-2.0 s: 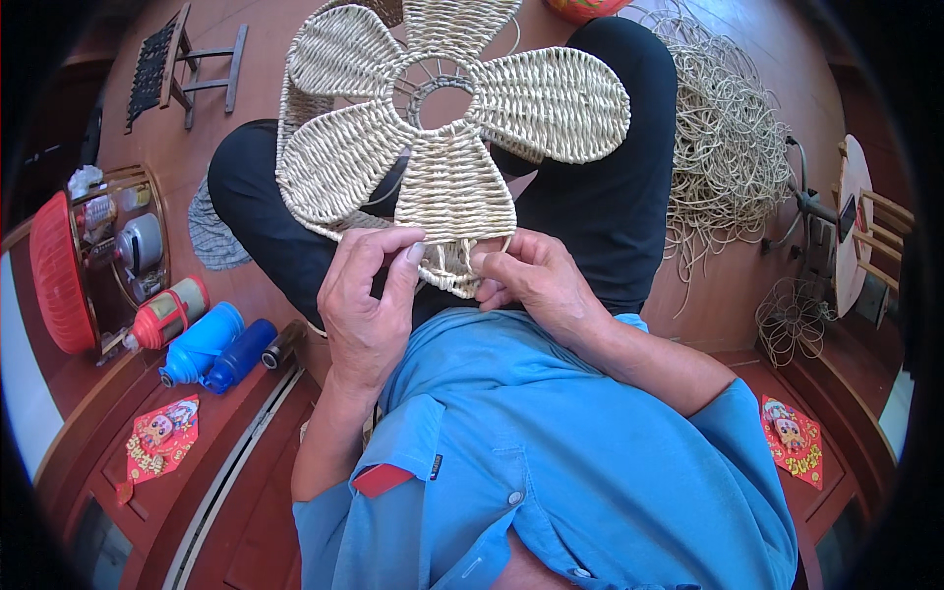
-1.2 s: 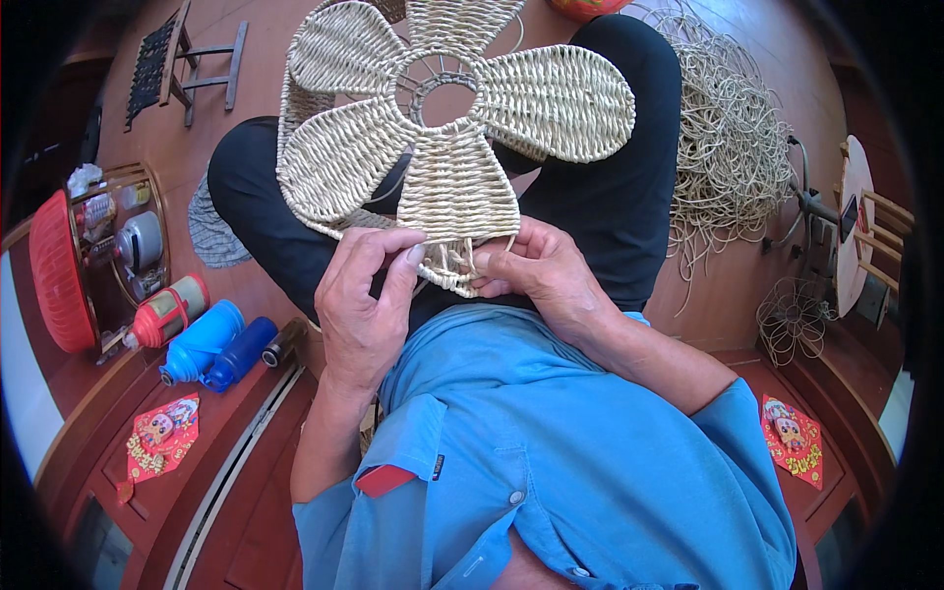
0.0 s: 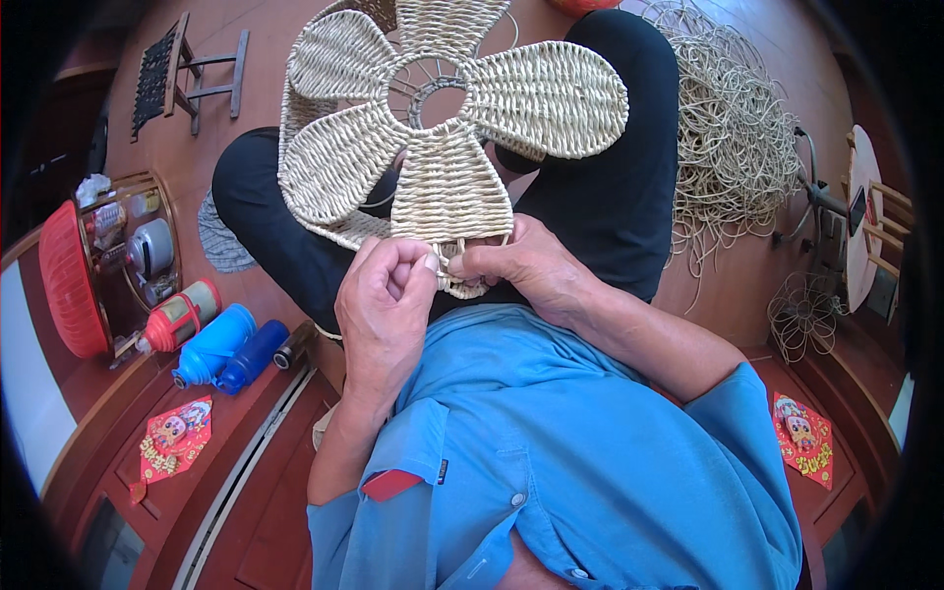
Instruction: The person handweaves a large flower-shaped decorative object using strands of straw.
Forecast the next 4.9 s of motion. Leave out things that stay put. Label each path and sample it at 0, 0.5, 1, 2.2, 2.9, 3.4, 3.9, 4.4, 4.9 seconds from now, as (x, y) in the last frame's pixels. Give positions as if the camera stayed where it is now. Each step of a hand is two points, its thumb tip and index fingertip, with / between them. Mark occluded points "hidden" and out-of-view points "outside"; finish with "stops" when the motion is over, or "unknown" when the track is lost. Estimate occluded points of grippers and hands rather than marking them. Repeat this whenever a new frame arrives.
long twisted straw strand: (441, 261) (439, 259) (442, 259) (440, 274) (441, 272) (443, 273) (428, 282) (432, 296) (312, 299)
left hand: (424, 263)/(424, 257) (422, 270)/(427, 256) (426, 265)/(429, 249) (419, 276)/(415, 269) (424, 276)/(418, 266) (422, 279)/(420, 268) (423, 296)/(415, 285) (419, 317)/(419, 308) (433, 270)/(425, 259)
right hand: (457, 263)/(449, 255) (450, 264)/(445, 246) (450, 264)/(449, 226) (473, 275)/(479, 229) (469, 308)/(468, 268) (466, 302)/(471, 276) (462, 298)/(456, 271) (457, 299)/(447, 279) (452, 296)/(447, 253)

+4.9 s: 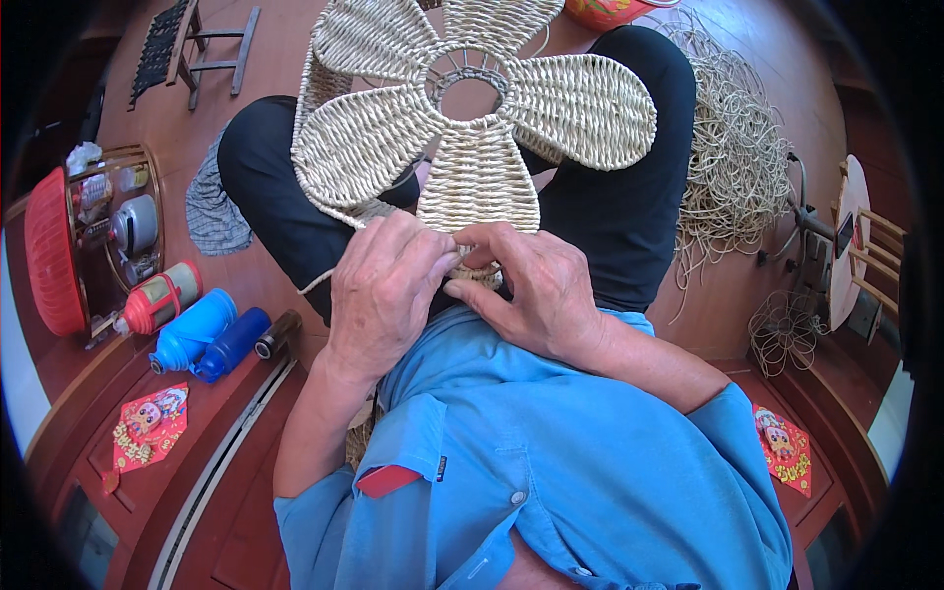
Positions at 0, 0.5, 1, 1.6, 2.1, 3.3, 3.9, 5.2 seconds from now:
long twisted straw strand: (319, 280) (336, 278) (373, 263) (369, 257) (371, 255) (373, 255) (384, 252) (391, 250)
left hand: (447, 259)/(442, 248) (449, 261)/(443, 253) (448, 274)/(450, 255) (451, 263)/(460, 258) (447, 263)/(456, 258) (448, 266)/(448, 251) (480, 264)/(476, 249) (491, 270)/(497, 252)
right hand: (464, 287)/(464, 243) (497, 276)/(481, 248) (520, 273)/(511, 238) (526, 264)/(541, 240) (476, 249)/(472, 216) (480, 237)/(499, 192) (507, 247)/(494, 201) (519, 246)/(502, 215)

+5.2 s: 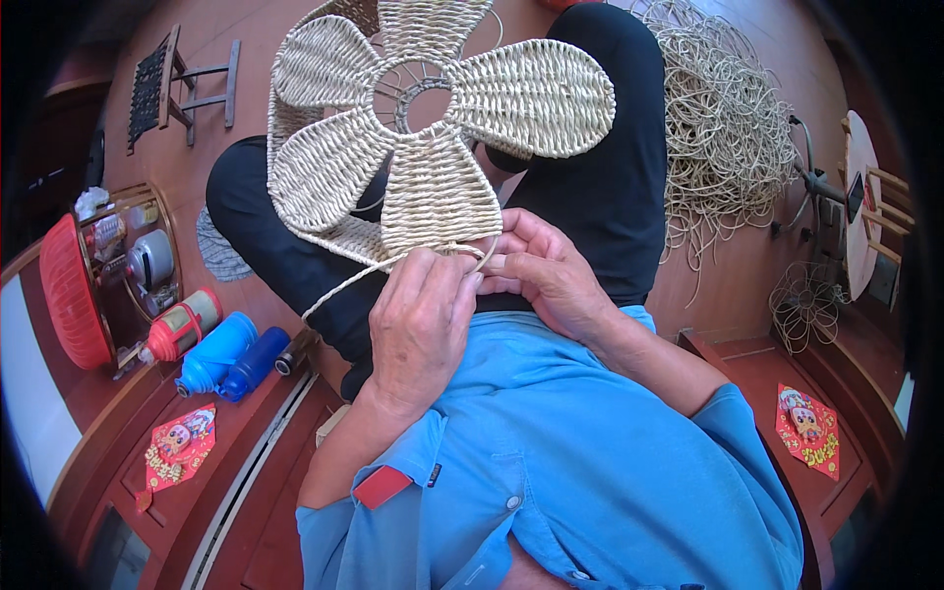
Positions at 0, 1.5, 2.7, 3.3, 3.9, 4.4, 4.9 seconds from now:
flower-shaped woven straw basket: (416, 134) (417, 133) (397, 143) (417, 134) (418, 133) (416, 134) (425, 132)
long twisted straw strand: (369, 270) (509, 251) (662, 281) (575, 243) (571, 227) (627, 248) (656, 251)
left hand: (468, 278)/(470, 261) (469, 276)/(467, 271) (462, 273)/(458, 270) (468, 263)/(464, 255) (472, 277)/(472, 261) (490, 273)/(490, 266) (488, 264)/(487, 254)
right hand: (495, 251)/(476, 221) (534, 261)/(549, 246) (838, 338)/(832, 332) (564, 306)/(541, 277) (500, 249)/(482, 220) (750, 222)/(758, 219) (847, 256)/(845, 254)

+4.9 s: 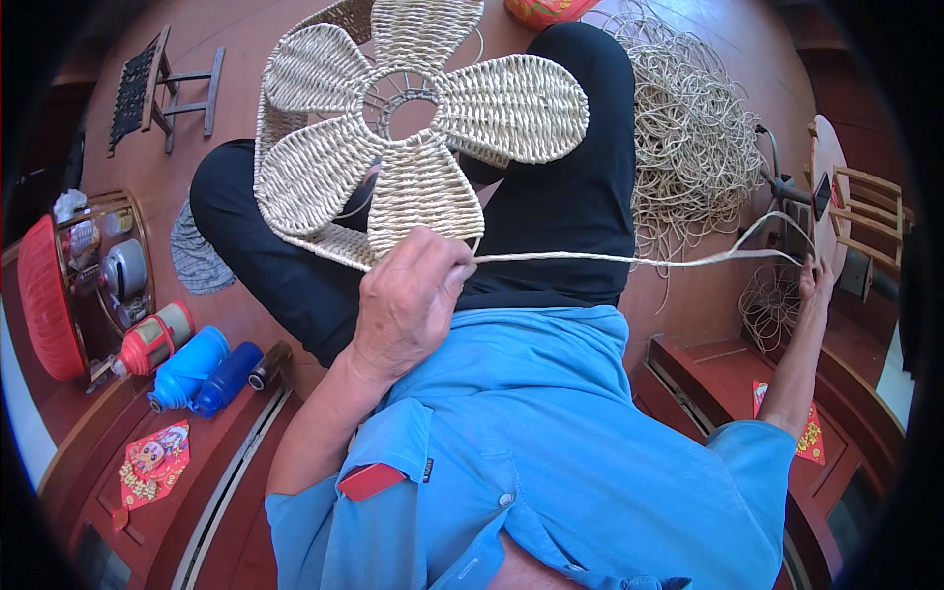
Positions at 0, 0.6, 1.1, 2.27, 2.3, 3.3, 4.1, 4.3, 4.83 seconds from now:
long twisted straw strand: (627, 260) (546, 196) (542, 180) (531, 207) (531, 207) (527, 209) (480, 239) (379, 257) (371, 242)
left hand: (464, 269)/(463, 257) (428, 255)/(424, 243) (430, 251)/(429, 241) (414, 269)/(413, 260) (416, 268)/(414, 261) (424, 271)/(411, 264) (366, 271)/(355, 261) (319, 275)/(317, 254) (321, 206)/(321, 194)
right hand: (818, 250)/(816, 249) (456, 269)/(459, 252) (449, 256)/(437, 244) (450, 259)/(434, 265) (449, 260)/(433, 267) (450, 266)/(433, 268) (450, 278)/(488, 276) (444, 285)/(448, 270) (418, 301)/(414, 282)

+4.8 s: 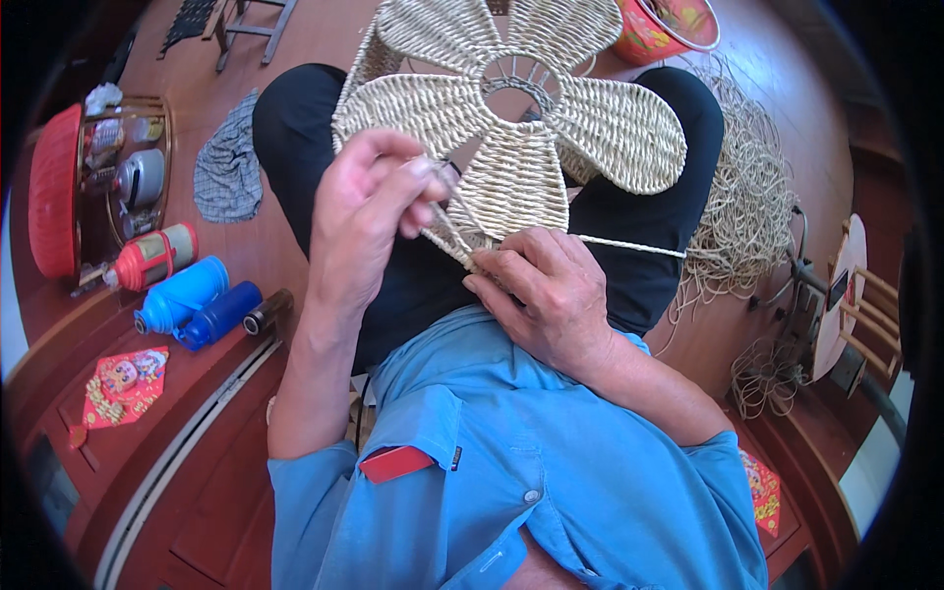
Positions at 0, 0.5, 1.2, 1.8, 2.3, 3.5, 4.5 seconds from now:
long twisted straw strand: (460, 214) (608, 246) (617, 246) (630, 262) (623, 263) (630, 257) (605, 258)
left hand: (421, 160)/(419, 148) (492, 163)/(490, 151) (457, 261)/(461, 247) (477, 254)/(471, 244) (473, 247)/(463, 248) (467, 248)/(460, 247) (454, 243)/(445, 226)
right hand: (480, 286)/(486, 267) (484, 281)/(484, 252) (495, 270)/(490, 242) (503, 269)/(504, 227) (504, 268)/(502, 239) (494, 269)/(489, 241) (494, 283)/(487, 236)

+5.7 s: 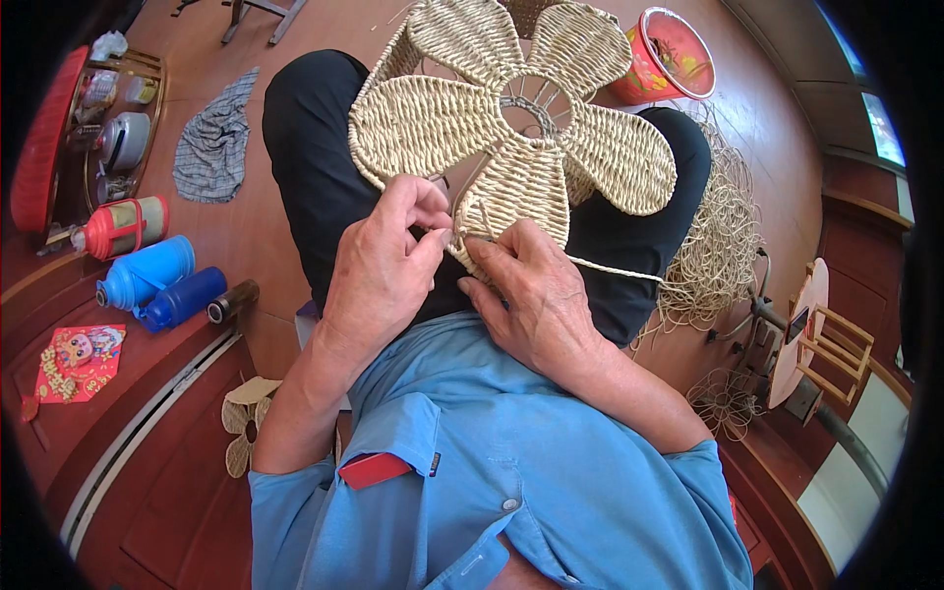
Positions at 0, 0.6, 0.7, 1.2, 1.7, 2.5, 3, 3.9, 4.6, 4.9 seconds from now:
long twisted straw strand: (608, 268) (607, 270) (608, 269) (609, 270) (603, 269) (349, 235) (279, 241) (310, 206) (431, 250) (439, 277)
left hand: (444, 230)/(436, 209) (452, 238)/(446, 227) (449, 238)/(445, 226) (433, 232)/(433, 212) (441, 250)/(440, 224) (236, 209)/(239, 221) (128, 209)/(125, 237) (176, 181)/(167, 184) (417, 258)/(405, 254) (429, 306)/(421, 319)
right hand: (475, 289)/(475, 248) (474, 287)/(482, 251) (476, 286)/(488, 246) (473, 287)/(485, 256) (472, 289)/(483, 264) (470, 292)/(487, 263) (467, 291)/(476, 263) stops

